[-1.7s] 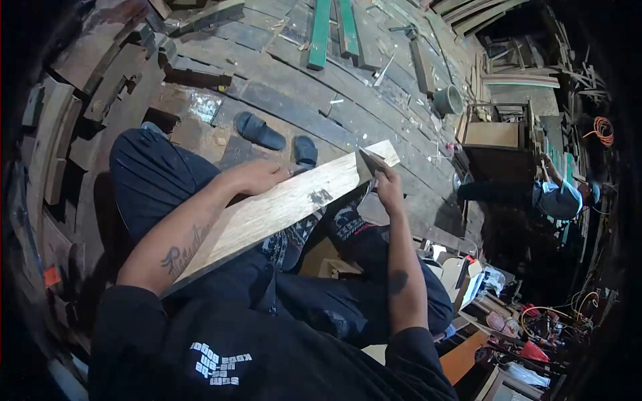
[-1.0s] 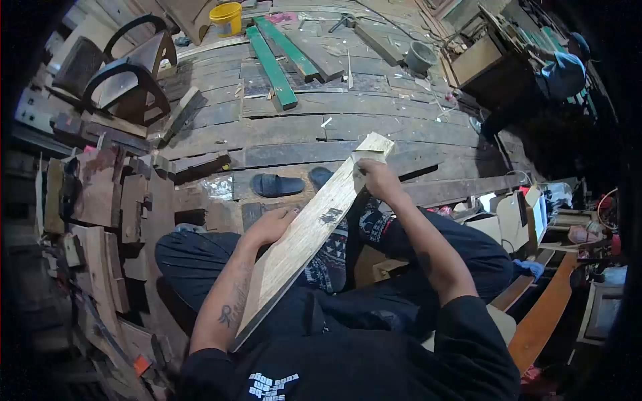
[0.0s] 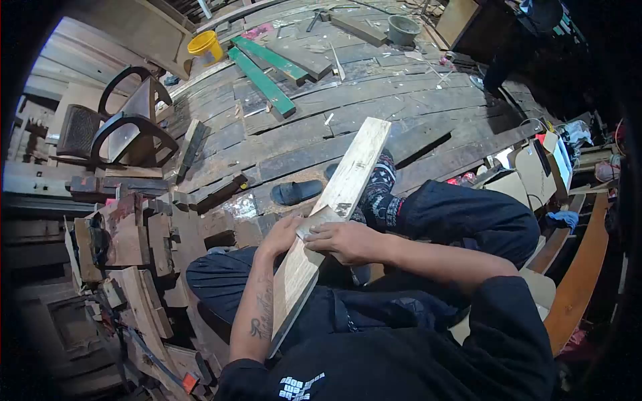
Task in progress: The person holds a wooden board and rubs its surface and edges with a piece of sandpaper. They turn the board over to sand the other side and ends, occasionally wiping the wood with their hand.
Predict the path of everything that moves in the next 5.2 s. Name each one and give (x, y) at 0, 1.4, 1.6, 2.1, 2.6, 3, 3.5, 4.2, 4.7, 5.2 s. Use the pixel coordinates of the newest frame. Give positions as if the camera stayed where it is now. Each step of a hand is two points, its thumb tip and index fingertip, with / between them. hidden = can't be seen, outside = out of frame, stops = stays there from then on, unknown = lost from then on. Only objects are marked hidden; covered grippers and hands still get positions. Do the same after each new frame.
pale wooden board: (323, 219) (308, 268) (309, 274) (307, 270) (255, 289) (246, 277) (245, 283) (258, 276) stops
piece of sandpaper: (317, 223) (298, 222) (305, 214) (305, 209) (280, 209) (277, 199) (276, 193) (285, 198) (298, 151) (302, 150)
left hand: (299, 215)/(304, 217) (285, 220)/(299, 216) (294, 217)/(306, 216) (296, 223)/(300, 223) (242, 278)/(239, 268) (232, 287)/(229, 277) (235, 250)/(230, 242) (267, 227)/(261, 211) (271, 232)/(263, 212) (273, 234)/(264, 212)
right hand: (330, 246)/(312, 240) (321, 240)/(292, 231) (332, 232)/(301, 221) (325, 227)/(299, 216) (308, 217)/(274, 214) (308, 216)/(270, 206) (294, 201)/(265, 193) (304, 194)/(270, 190) (309, 161)/(290, 153) (306, 156)/(298, 146)

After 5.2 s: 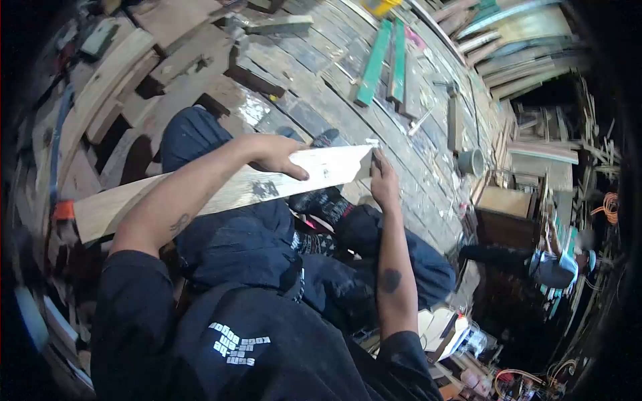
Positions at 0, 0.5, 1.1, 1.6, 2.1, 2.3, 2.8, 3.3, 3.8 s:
piece of sandpaper: (375, 154) (384, 162) (328, 176) (328, 173) (355, 161) (359, 163) (336, 168) (320, 173) (341, 163)
left hand: (303, 180)/(305, 153) (311, 181)/(313, 154) (312, 158)/(305, 152) (309, 157)/(309, 150) stops
right hand: (373, 161)/(375, 149) (381, 176)/(381, 160) (338, 201)/(324, 171) (340, 194)/(329, 165) (356, 183)/(349, 158) (358, 185)/(349, 160) (351, 193)/(332, 169) (344, 196)/(324, 174) (353, 187)/(342, 164)

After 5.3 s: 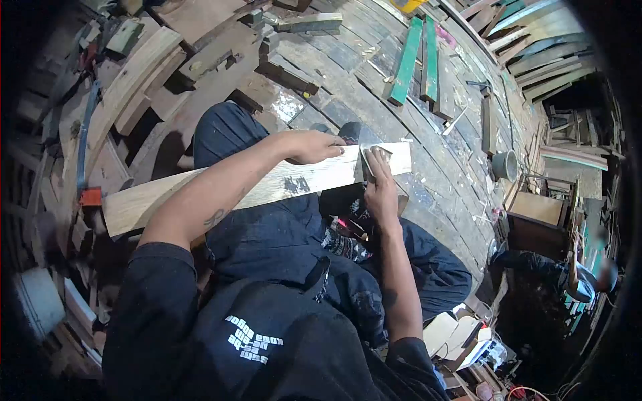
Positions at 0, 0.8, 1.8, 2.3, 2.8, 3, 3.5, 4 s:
pale wooden board: (276, 184) (278, 181) (285, 175) (290, 166) stops
piece of sandpaper: (374, 160) (359, 159) (439, 128) (396, 147) (392, 128) (356, 143) (367, 145) (367, 145)
left hand: (340, 153)/(342, 145) (344, 142)/(340, 144) (346, 136)/(346, 133) (343, 138)/(344, 133) (343, 160)/(338, 140) (339, 159)/(333, 139) (339, 160)/(335, 139) (340, 152)/(335, 135)
right hand: (371, 175)/(370, 150) (367, 184)/(358, 156) (446, 141)/(432, 128) (400, 168)/(393, 143) (388, 151)/(382, 125) (376, 162)/(355, 140) (382, 164)/(366, 140) (381, 165)/(367, 142)

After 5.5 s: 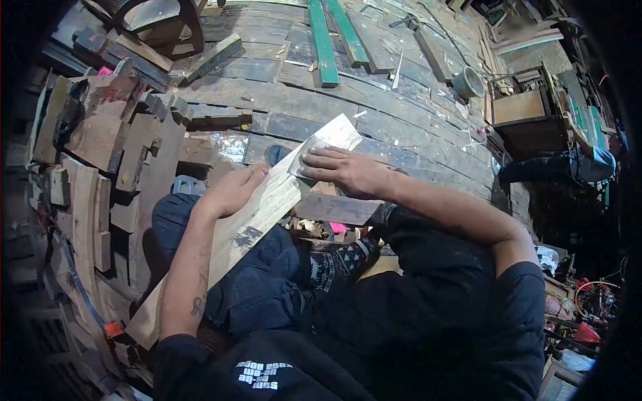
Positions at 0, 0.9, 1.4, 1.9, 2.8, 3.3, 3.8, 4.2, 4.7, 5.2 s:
piece of sandpaper: (309, 160) (295, 198) (296, 178) (307, 164) (321, 167) (339, 144) (345, 142) (332, 152) (337, 144) (356, 138)
left hand: (262, 170)/(259, 173) (264, 172)/(264, 173) (264, 173)/(266, 172) (262, 173)/(267, 172) (262, 173)/(266, 171) (263, 174)/(264, 174) (264, 174)/(266, 172) (263, 172)/(262, 156) (265, 173)/(265, 171) (264, 173)/(266, 172)
right hand: (336, 175)/(306, 162) (322, 203)/(292, 196) (327, 187)/(291, 177) (334, 170)/(304, 158) (352, 178)/(318, 169) (358, 162)/(331, 146) (365, 172)/(337, 152) (361, 171)/(331, 156) (357, 169)/(326, 153) (373, 164)/(345, 143)

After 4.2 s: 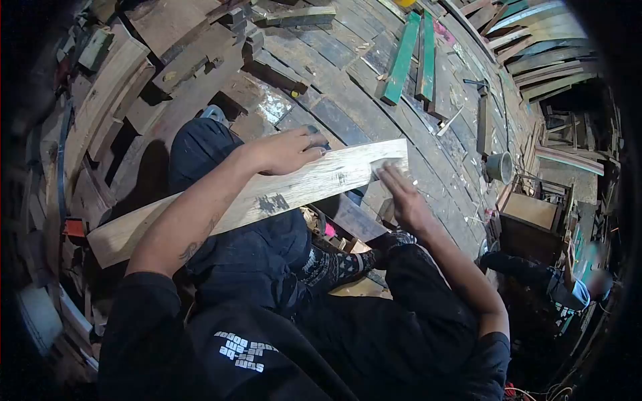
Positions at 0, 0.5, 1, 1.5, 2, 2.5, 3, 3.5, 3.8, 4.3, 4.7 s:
piece of sandpaper: (383, 167) (393, 164) (408, 167) (382, 166) (402, 155) (365, 144) (341, 144) (334, 151) (400, 147) (401, 149) (397, 152)
left hand: (321, 151)/(322, 135) (322, 154)/(316, 149) (321, 152)/(318, 151) (318, 152)/(317, 152) (320, 153)/(319, 153) (322, 158)/(319, 152) (321, 166)/(316, 148) (320, 171)/(316, 149) (322, 173)/(319, 152) (321, 177)/(320, 153) (319, 182)/(320, 152)
right hand: (398, 198)/(382, 171) (396, 194)/(380, 166) (409, 196)/(397, 166) (396, 196)/(376, 171) (411, 181)/(401, 153) (385, 170)/(363, 144) (365, 175)/(339, 146) (363, 187)/(337, 155) (402, 167)/(389, 139) (399, 170)/(388, 141) (401, 180)/(388, 152)

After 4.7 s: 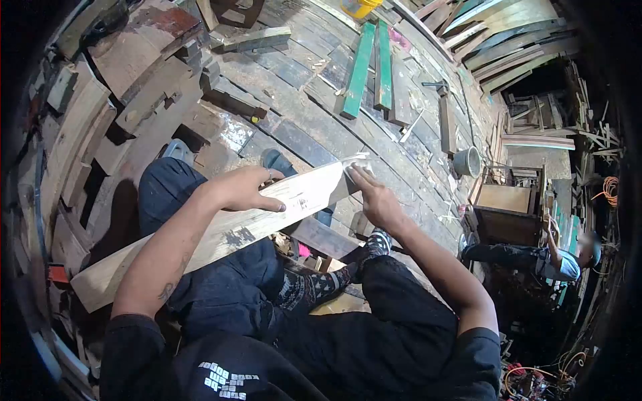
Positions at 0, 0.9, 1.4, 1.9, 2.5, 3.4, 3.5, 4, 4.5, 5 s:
piece of sandpaper: (356, 168) (358, 166) (366, 163) (357, 166) (306, 192) (323, 183) (308, 193) (310, 194) (332, 180) (338, 182)
right hand: (363, 196)/(347, 170) (357, 192)/(345, 167) (367, 187)/(354, 159) (358, 190)/(344, 164) (328, 213)/(306, 188) (337, 203)/(321, 177) (333, 210)/(308, 190) (335, 209)/(307, 192) (349, 199)/(328, 179) (354, 207)/(334, 186)

